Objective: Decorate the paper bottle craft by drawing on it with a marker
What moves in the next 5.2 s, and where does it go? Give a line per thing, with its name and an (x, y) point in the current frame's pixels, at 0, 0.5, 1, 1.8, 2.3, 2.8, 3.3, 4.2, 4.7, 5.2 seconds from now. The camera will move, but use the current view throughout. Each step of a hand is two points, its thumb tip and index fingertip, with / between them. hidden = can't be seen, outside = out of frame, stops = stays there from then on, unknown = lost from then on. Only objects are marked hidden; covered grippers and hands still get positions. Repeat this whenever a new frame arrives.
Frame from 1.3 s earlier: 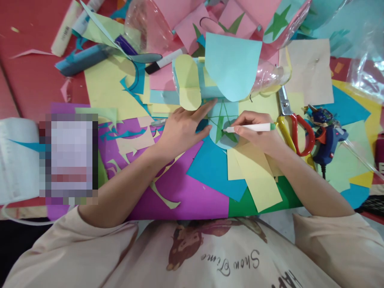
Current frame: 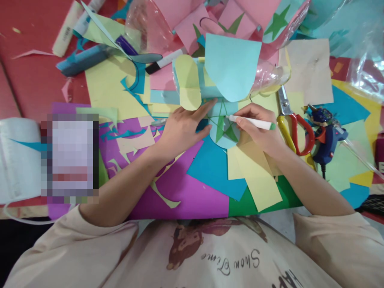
right hand: (234, 119)/(235, 122) (234, 121)/(237, 126) (236, 128)/(237, 132) (236, 125)/(238, 130) (236, 120)/(238, 126) (236, 119)/(237, 124) (237, 118)/(238, 121) (237, 118)/(239, 121) (237, 120)/(239, 126) (237, 126)/(239, 130)

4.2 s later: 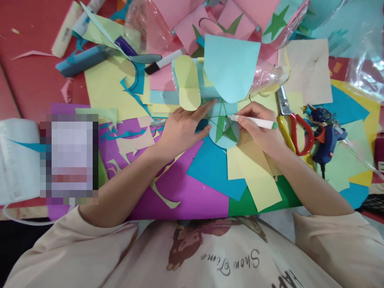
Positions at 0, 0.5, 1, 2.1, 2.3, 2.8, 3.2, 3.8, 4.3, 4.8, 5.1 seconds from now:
right hand: (237, 118)/(239, 122) (237, 121)/(238, 126) (237, 126)/(238, 131) (238, 128)/(239, 132) (239, 126)/(237, 131) (239, 123)/(235, 130) (239, 125)/(237, 132) (240, 115)/(236, 119) (238, 123)/(235, 131) (241, 116)/(237, 121) (239, 118)/(236, 124)

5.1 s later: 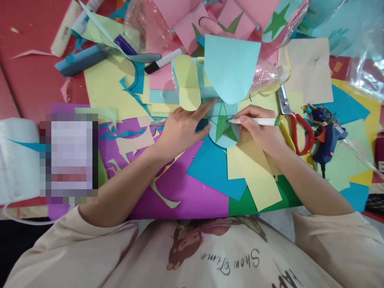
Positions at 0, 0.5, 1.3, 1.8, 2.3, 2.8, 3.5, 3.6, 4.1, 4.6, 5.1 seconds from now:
right hand: (239, 118)/(236, 124) (239, 124)/(238, 133) (242, 117)/(240, 123) (241, 121)/(238, 128) (243, 120)/(240, 127) (239, 122)/(238, 129) (236, 121)/(240, 124) (236, 120)/(240, 124) (235, 126)/(239, 132) (237, 122)/(240, 127) (235, 126)/(240, 132)

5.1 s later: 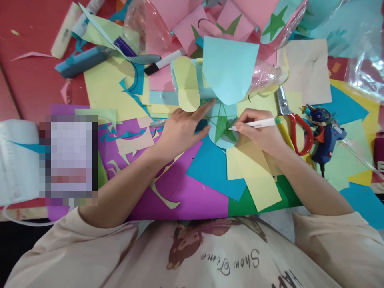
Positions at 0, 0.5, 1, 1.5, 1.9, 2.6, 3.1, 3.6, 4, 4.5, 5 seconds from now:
white marker with green tip: (256, 124) (256, 122) (261, 119) (271, 116) (258, 132) (256, 145) (248, 84) (230, 67) (218, 64) (232, 102) (246, 139)
plastic bottle craft with blue and yellow paper wings: (222, 82) (222, 82) (222, 83) (223, 83) (225, 88) (224, 90) (223, 91) (224, 91) (222, 95) (224, 89) (222, 89)
left hand: (206, 124)/(209, 102) (206, 124)/(210, 103) (206, 124)/(210, 103) (206, 124)/(209, 106) (207, 126)/(212, 108) (208, 129)/(212, 118) (210, 128)/(216, 110) (209, 128)/(216, 111) (212, 132)/(217, 116) (207, 131)/(213, 109) (209, 131)/(214, 111)
right hand: (234, 126)/(240, 133) (237, 123)/(242, 129) (241, 120)/(243, 127) (260, 104)/(244, 109) (240, 129)/(225, 120) (242, 145)/(221, 128) (229, 87)/(224, 75) (215, 100)/(217, 65) (217, 107)/(212, 70) unknown

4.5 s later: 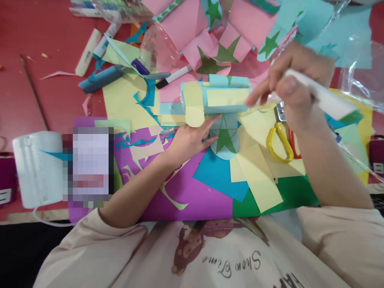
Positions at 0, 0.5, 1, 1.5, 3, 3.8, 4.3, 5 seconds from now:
white marker with green tip: (235, 112) (248, 144) (259, 125) (250, 125) (248, 132) (249, 130) stops

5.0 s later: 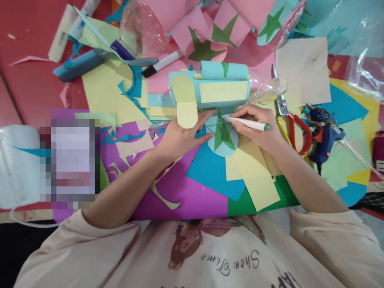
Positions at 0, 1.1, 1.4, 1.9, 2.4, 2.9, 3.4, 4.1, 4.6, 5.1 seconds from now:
right hand: (230, 123)/(231, 123) (231, 122)/(233, 122) (231, 126)/(234, 128) (233, 120)/(235, 121) (233, 125)/(236, 127) (234, 120)/(237, 122) (234, 126)/(237, 128) (234, 124)/(237, 125) (234, 123)/(238, 124) (235, 125)/(240, 126)

